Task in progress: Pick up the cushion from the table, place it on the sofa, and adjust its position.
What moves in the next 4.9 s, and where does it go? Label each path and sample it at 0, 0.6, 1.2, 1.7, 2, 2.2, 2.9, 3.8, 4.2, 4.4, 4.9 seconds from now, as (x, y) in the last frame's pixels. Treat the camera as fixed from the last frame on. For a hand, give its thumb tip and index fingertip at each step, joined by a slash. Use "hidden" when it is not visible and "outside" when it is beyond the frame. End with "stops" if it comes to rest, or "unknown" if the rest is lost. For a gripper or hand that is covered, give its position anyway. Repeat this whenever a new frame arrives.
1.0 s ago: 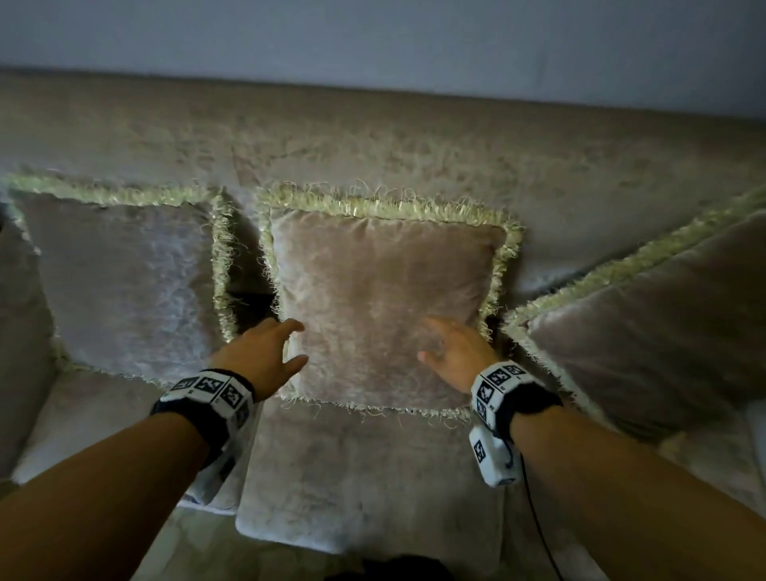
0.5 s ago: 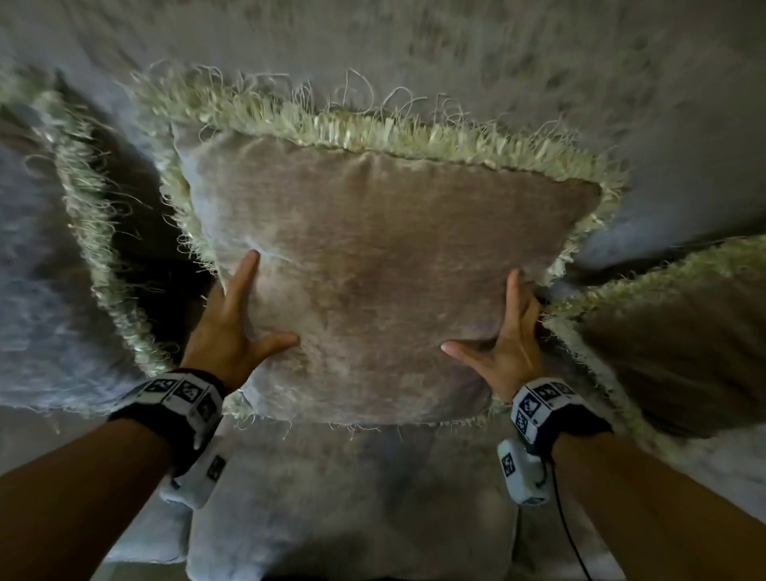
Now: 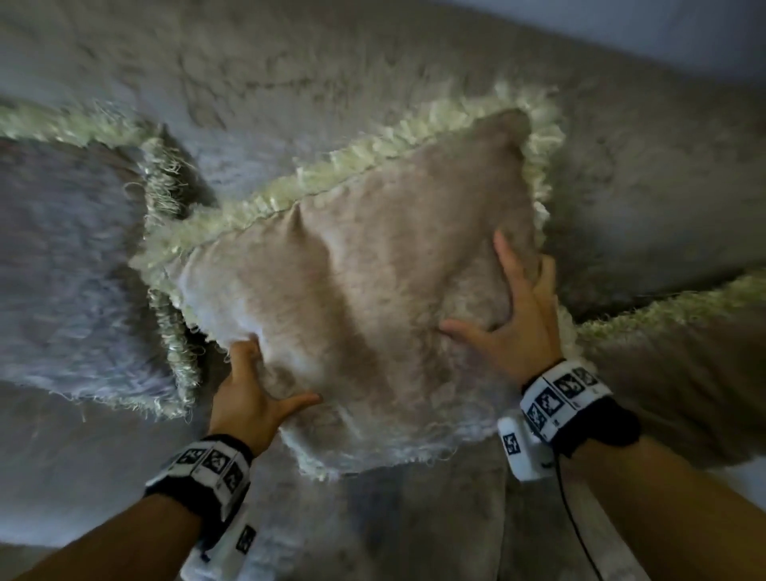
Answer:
fringed mauve velvet cushion: (377, 300) (375, 275) (387, 295) stops
fringed mauve velvet cushion: (72, 264) (72, 264) (72, 264) (72, 264) (72, 264) (72, 264) (72, 264) (72, 264) (35, 261) (44, 261) outside
left hand: (317, 400)/(263, 355) (353, 375)/(293, 341) (282, 376)/(247, 369) outside unknown
right hand: (440, 324)/(502, 226) (434, 294)/(468, 207) (431, 345)/(439, 303) (74, 560)/(127, 402) outside unknown

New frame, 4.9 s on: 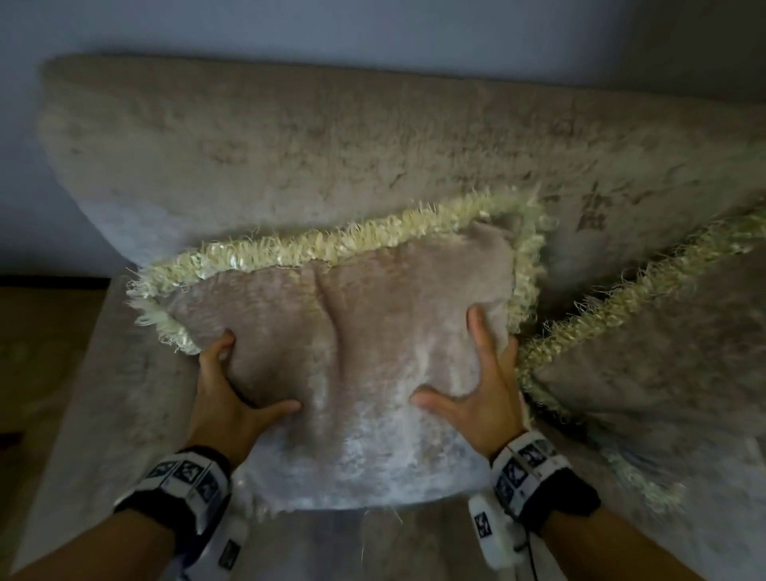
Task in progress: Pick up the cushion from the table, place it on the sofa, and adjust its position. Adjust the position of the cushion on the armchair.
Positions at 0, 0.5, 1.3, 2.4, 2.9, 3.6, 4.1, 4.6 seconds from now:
fringed mauve velvet cushion: (353, 365) (316, 304) (318, 327) hidden hidden hidden hidden hidden
left hand: (299, 404)/(244, 331) (274, 380)/(230, 391) (244, 385)/(213, 384) unknown
right hand: (412, 398)/(476, 308) (370, 322)/(371, 211) (404, 338)/(422, 283) unknown

